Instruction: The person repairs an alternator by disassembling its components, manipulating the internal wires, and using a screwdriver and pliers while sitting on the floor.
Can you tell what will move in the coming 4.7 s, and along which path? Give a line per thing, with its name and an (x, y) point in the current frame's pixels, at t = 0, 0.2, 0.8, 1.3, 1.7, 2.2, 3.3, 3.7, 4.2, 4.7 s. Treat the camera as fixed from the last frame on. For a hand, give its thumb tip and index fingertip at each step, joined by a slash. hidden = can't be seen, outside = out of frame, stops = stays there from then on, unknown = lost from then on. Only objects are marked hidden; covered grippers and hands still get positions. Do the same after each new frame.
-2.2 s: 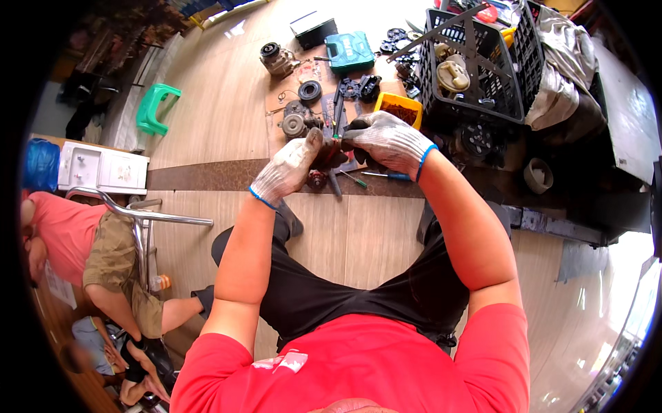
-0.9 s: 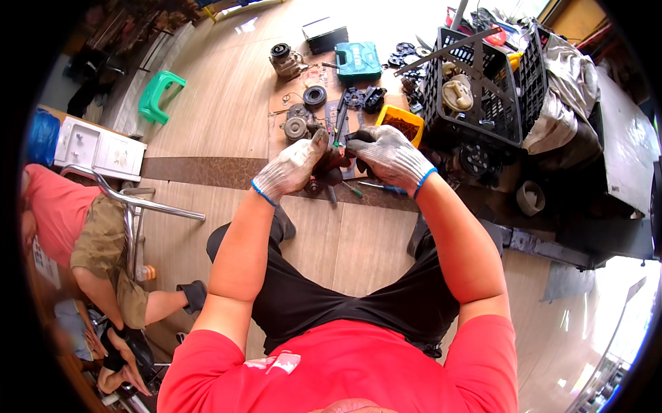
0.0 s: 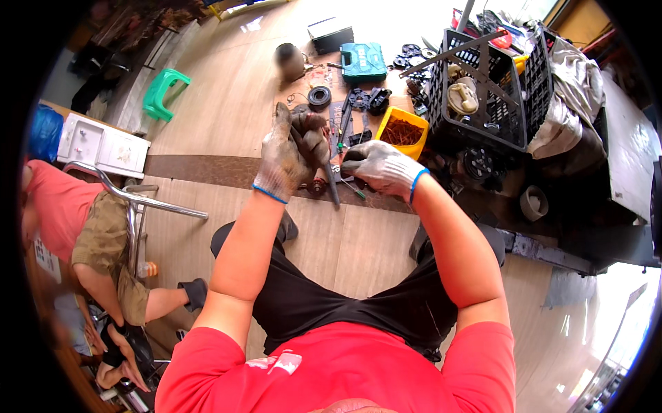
coil of copper wire: (313, 134) (323, 150) (336, 150) (316, 129) (316, 135) (333, 152) (298, 138) (304, 134) (331, 167) (318, 128)
left hand: (276, 104)/(318, 119) (289, 108)/(327, 149) (312, 124)/(339, 139) (288, 113)/(321, 109) (296, 112)/(310, 115) (325, 138)/(335, 144) (275, 112)/(291, 113) (279, 112)/(297, 119) (324, 144)/(338, 159) (287, 113)/(323, 115)
right hand: (343, 166)/(347, 171) (355, 163)/(359, 162) (353, 150)/(355, 152) (330, 160)/(328, 169) (332, 163)/(334, 149) (340, 154)/(335, 143) (327, 185)/(322, 180) (340, 168)/(337, 168) (352, 152)/(354, 153) (331, 162)/(328, 162)

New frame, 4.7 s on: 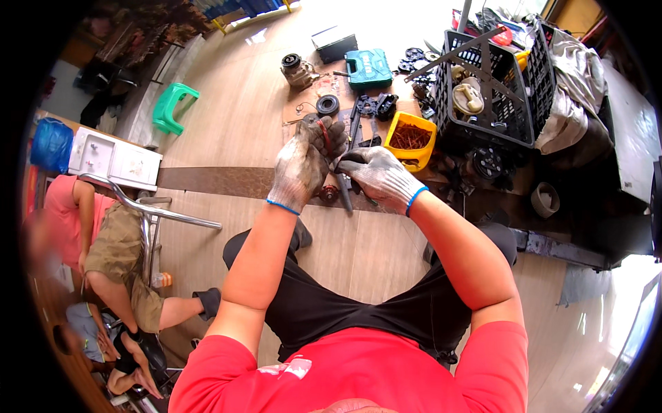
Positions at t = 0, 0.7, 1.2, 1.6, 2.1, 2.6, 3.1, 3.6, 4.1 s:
coil of copper wire: (326, 134) (340, 174) (338, 147) (319, 136) (336, 170) (346, 152) (318, 134) (342, 176) (331, 133)
left hand: (295, 121)/(331, 122) (322, 138)/(353, 169) (312, 130)/(338, 136) (272, 120)/(319, 113) (317, 130)/(344, 165) (317, 129)/(342, 140) (264, 120)/(319, 113) (335, 153)/(339, 164) (290, 121)/(337, 120)
right hand: (341, 168)/(337, 168) (371, 171)/(364, 169) (362, 168)/(351, 165) (342, 169)/(341, 177) (367, 160)/(365, 164) (358, 156)/(356, 159) (352, 171)/(347, 171) (369, 162)/(369, 167) (348, 163)/(348, 166)

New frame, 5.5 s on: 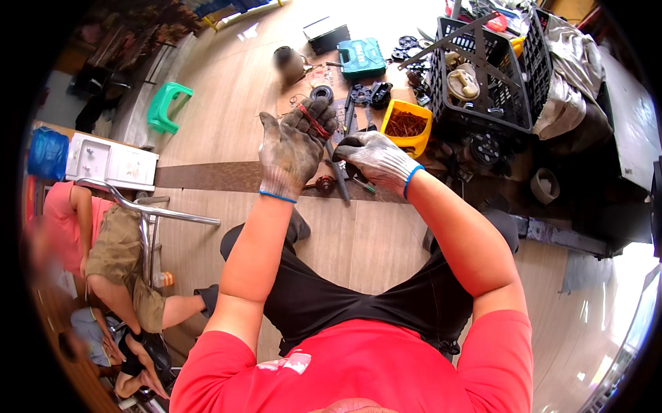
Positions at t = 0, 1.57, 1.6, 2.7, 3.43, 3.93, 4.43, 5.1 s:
coil of copper wire: (314, 122) (309, 139) (311, 139) (330, 132) (312, 134) (315, 133) (314, 135) (333, 140)
left hand: (258, 114)/(316, 101) (290, 107)/(310, 107) (291, 107)/(312, 109) (300, 111)/(332, 115) (290, 108)/(306, 106) (291, 109)/(306, 109) (291, 112)/(309, 113) (325, 119)/(336, 129)
right hand: (338, 156)/(337, 162) (358, 154)/(338, 157) (359, 154)/(340, 156) (339, 149)/(339, 151) (343, 160)/(337, 159) (351, 158)/(341, 156) (348, 165)/(334, 167) (344, 140)/(352, 141)

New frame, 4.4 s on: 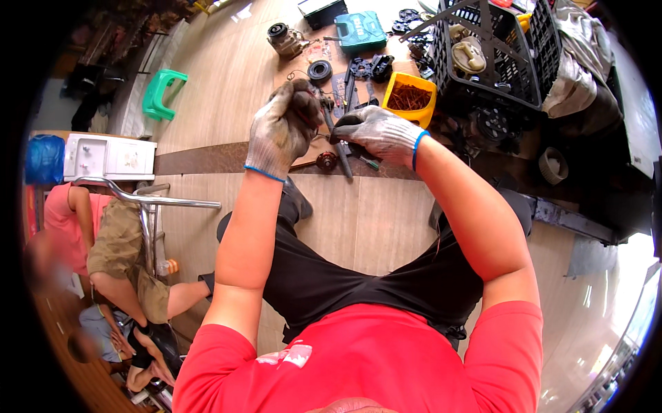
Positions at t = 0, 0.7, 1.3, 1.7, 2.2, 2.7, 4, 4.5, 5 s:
coil of copper wire: (307, 110) (329, 115) (323, 107) (330, 119) (332, 100) (327, 107) (309, 100) (307, 107) (307, 111)
left hand: (282, 88)/(301, 87) (319, 93)/(332, 103) (307, 96)/(322, 102) (321, 117)/(331, 115) (326, 102)/(331, 98) (317, 97)/(327, 101) (286, 86)/(307, 79) (287, 91)/(305, 90) (289, 84)/(307, 81)
right hand: (346, 141)/(331, 143) (340, 115)/(349, 115) (342, 113)/(335, 101) (333, 122)/(332, 117) (340, 104)/(343, 93) (335, 113)/(333, 109) (319, 112)/(326, 110) (326, 129)/(327, 124) (319, 123)/(321, 124)

